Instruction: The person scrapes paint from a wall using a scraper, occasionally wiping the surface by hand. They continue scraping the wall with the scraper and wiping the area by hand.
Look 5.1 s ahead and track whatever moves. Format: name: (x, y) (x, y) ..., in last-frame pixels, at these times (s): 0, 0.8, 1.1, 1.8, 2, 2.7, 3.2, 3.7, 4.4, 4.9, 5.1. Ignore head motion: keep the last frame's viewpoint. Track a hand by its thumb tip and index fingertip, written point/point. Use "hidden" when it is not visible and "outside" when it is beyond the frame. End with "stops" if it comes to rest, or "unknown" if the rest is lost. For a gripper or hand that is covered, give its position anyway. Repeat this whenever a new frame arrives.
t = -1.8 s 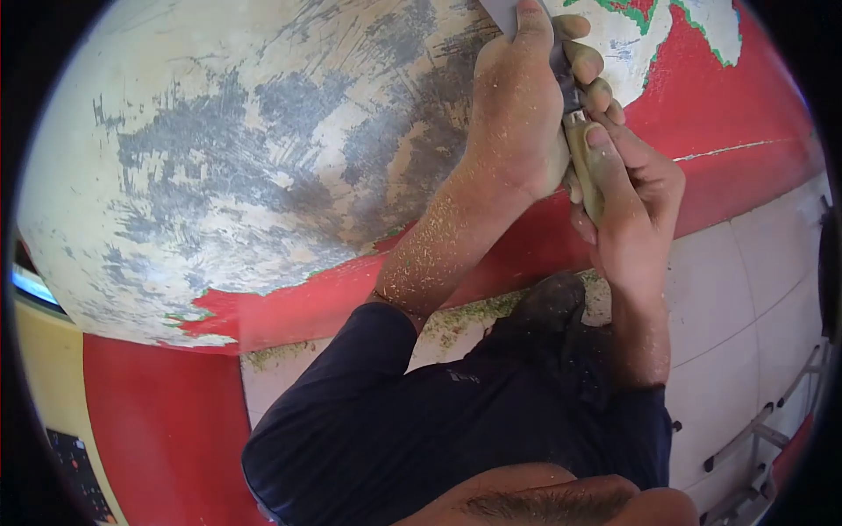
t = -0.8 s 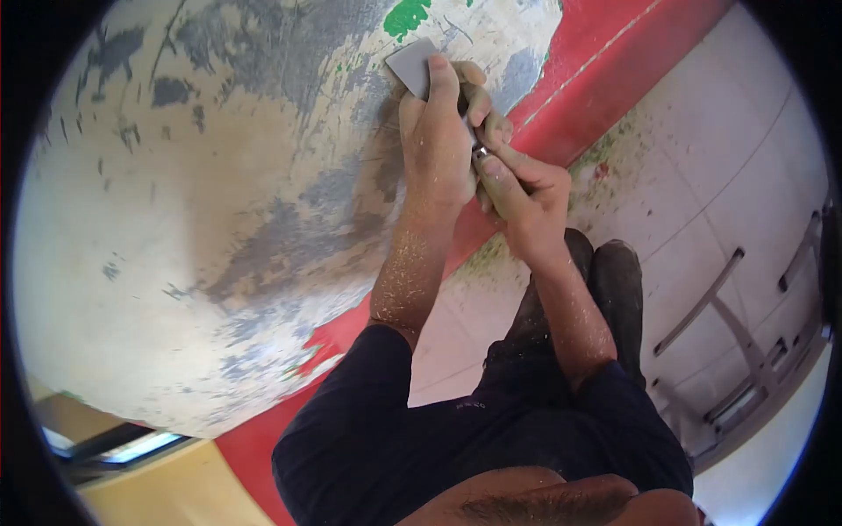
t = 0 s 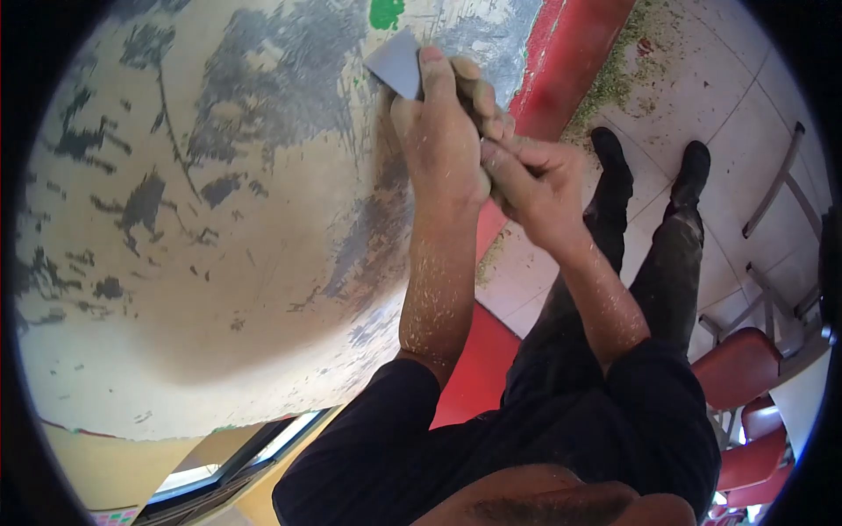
metal paint scraper with wooden handle: (447, 112) (450, 104) (440, 95) (444, 128) (435, 115) (431, 100) (446, 107) (436, 83) (444, 106) (452, 104) (450, 89)
left hand: (422, 53)/(467, 74) (421, 44)/(464, 74) (429, 34)/(465, 59) (429, 61)/(466, 98) (425, 48)/(458, 85) (419, 29)/(455, 67) (437, 30)/(467, 69) (436, 22)/(463, 60) (444, 41)/(468, 78) (448, 43)/(474, 82) (444, 22)/(474, 63)
right hand: (484, 153)/(473, 155) (494, 162)/(486, 179) (484, 157)/(467, 159) (482, 179)/(474, 195) (469, 181)/(453, 189) (473, 160)/(457, 158) (475, 167)/(462, 173) (471, 138)/(454, 145) (480, 162)/(469, 167) (480, 155)/(488, 188) (489, 145)/(496, 177)

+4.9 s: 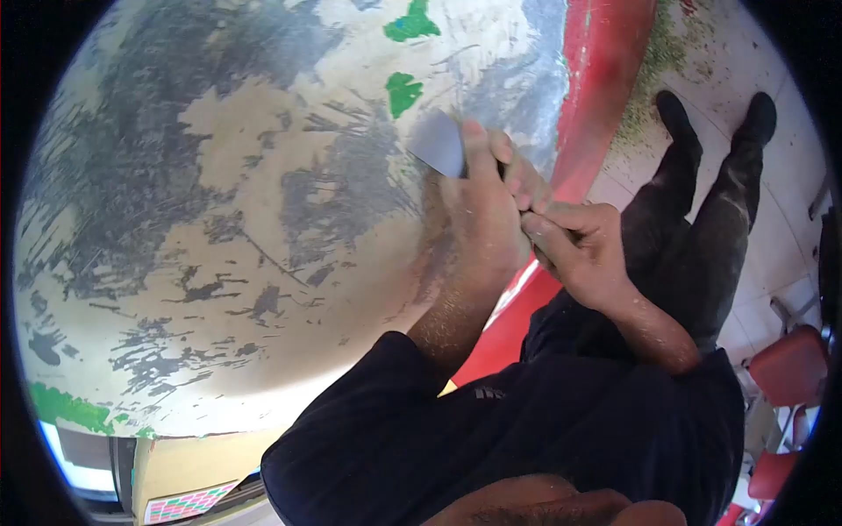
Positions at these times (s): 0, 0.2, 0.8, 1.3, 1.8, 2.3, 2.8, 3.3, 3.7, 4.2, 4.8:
metal paint scraper with wooden handle: (487, 178) (482, 165) (513, 137) (488, 146) (487, 141) (496, 169) (489, 122) (481, 129) (488, 149) (482, 151) (464, 150)
left hand: (471, 118)/(503, 155) (461, 102)/(498, 140) (456, 82)/(524, 90) (459, 86)/(506, 102) (453, 84)/(506, 114) (473, 98)/(510, 126) (457, 67)/(508, 93) (451, 77)/(494, 109) (451, 93)/(496, 120) (443, 90)/(492, 124) (429, 94)/(479, 126)
right hand: (518, 218)/(527, 243) (525, 207)/(534, 232) (536, 209)/(529, 185) (522, 217)/(516, 198) (521, 218)/(513, 189) (521, 226)/(523, 179) (522, 207)/(517, 170) (515, 197)/(505, 165) (517, 213)/(513, 181) (513, 219)/(513, 188) (503, 213)/(500, 178)

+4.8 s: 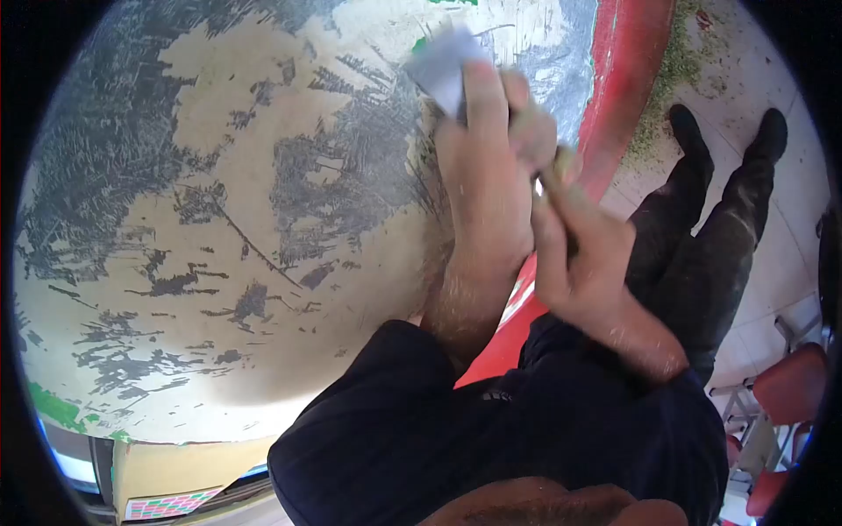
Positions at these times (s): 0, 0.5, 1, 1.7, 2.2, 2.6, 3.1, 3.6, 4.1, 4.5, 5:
metal paint scraper with wooden handle: (500, 134) (512, 181) (513, 118) (503, 176) (511, 171) (499, 183) (502, 162) (494, 164) (470, 113) (504, 164) (484, 114)
left hand: (465, 62)/(521, 105) (487, 103)/(525, 144) (485, 61)/(529, 101) (487, 104)/(518, 139) (488, 103)/(529, 136) (476, 120)/(513, 152) (487, 105)/(525, 133) (475, 108)/(514, 141) (433, 49)/(497, 94) (476, 86)/(521, 129) (462, 54)/(510, 99)
right hand: (537, 213)/(537, 172) (541, 239)/(539, 193) (548, 204)/(544, 158) (543, 231)/(531, 205) (562, 228)/(556, 225) (542, 234)/(530, 219) (550, 220)/(541, 221) (539, 221)/(528, 216) (535, 175)/(519, 170) (552, 217)/(539, 205) (544, 192)/(531, 186)

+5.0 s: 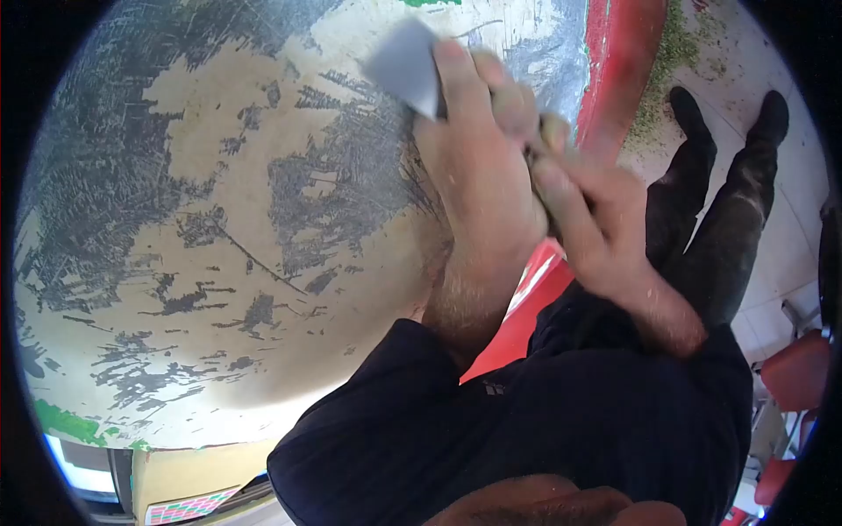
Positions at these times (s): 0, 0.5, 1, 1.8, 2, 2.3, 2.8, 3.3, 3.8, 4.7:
metal paint scraper with wooden handle: (474, 116) (496, 150) (494, 157) (488, 121) (491, 152) (457, 96) (500, 131) (518, 134) (486, 105) (508, 104)
left hand: (446, 59)/(499, 100) (466, 88)/(508, 125) (468, 87)/(511, 125) (460, 54)/(505, 89) (458, 93)/(503, 130) (429, 37)/(489, 77) (453, 52)/(511, 103) (493, 60)/(542, 117) (445, 38)/(512, 97) (473, 35)/(534, 98)
right hand: (539, 190)/(526, 183) (551, 210)/(540, 209) (545, 199)/(537, 205) (542, 179)/(534, 190) (552, 203)/(543, 208) (527, 154)/(512, 154) (554, 190)/(538, 184) (570, 192)/(556, 182) (558, 172)/(539, 129) (561, 170)/(549, 141)

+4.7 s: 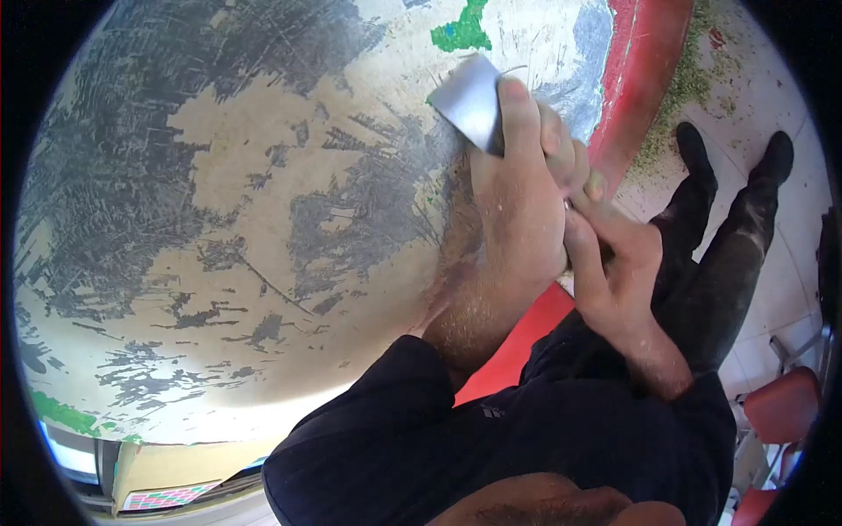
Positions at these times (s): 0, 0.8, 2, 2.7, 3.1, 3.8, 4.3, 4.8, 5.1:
metal paint scraper with wooden handle: (524, 155) (511, 128) (514, 163) (503, 189) (716, 97) hidden hidden hidden (778, 400)
left hand: (501, 86)/(550, 155) (478, 57)/(537, 128) (482, 90)/(534, 150) (475, 116)/(523, 174) (595, 229)/(530, 142) (517, 25)/outside unknown
right hand: (565, 221)/(558, 191) (559, 200)/(550, 168) (559, 220)/(547, 192) (545, 229)/(532, 217) (734, 139)/(703, 107) unknown

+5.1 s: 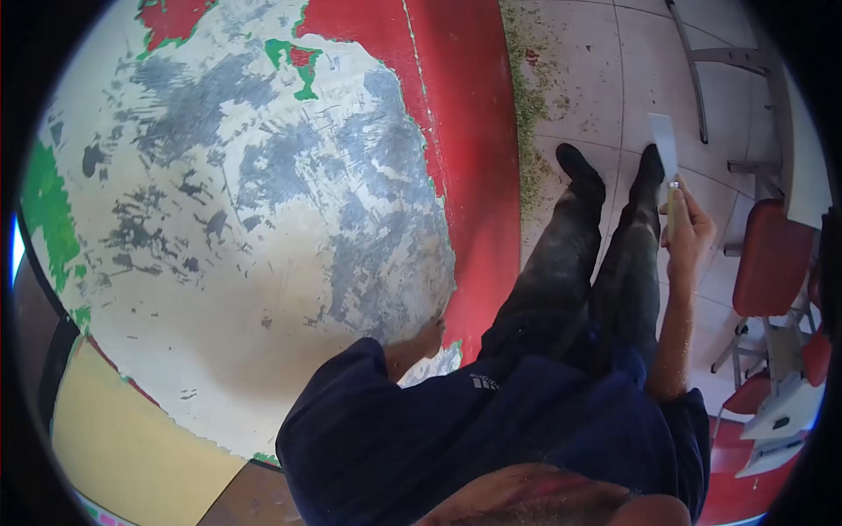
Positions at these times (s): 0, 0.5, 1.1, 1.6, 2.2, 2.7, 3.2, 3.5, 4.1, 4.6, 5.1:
metal paint scraper with wooden handle: (672, 174) (625, 154) (587, 67) (371, 120) (351, 118) (350, 124) (354, 96) (348, 92) (338, 101) (344, 107) (346, 130)
left hand: (433, 345)/(431, 337) (454, 198)/(459, 175) (390, 79)/(377, 51) (339, 101)/(361, 98) (335, 95)/(359, 100) (335, 102)/(358, 111) (339, 77)/(360, 86) (333, 72)/(355, 83) (324, 77)/(347, 91) (329, 81)/(350, 93) (332, 104)/(352, 116)
right hand: (677, 192)/(675, 180) (633, 167)/(630, 156) (605, 80)/(593, 73) (398, 135)/(389, 123) (383, 135)/(381, 135) (378, 135)/(374, 135) (378, 115)/(374, 108) (376, 115)/(372, 109) (365, 121)/(363, 116) (371, 126)/(367, 121) (376, 141)/(370, 136)

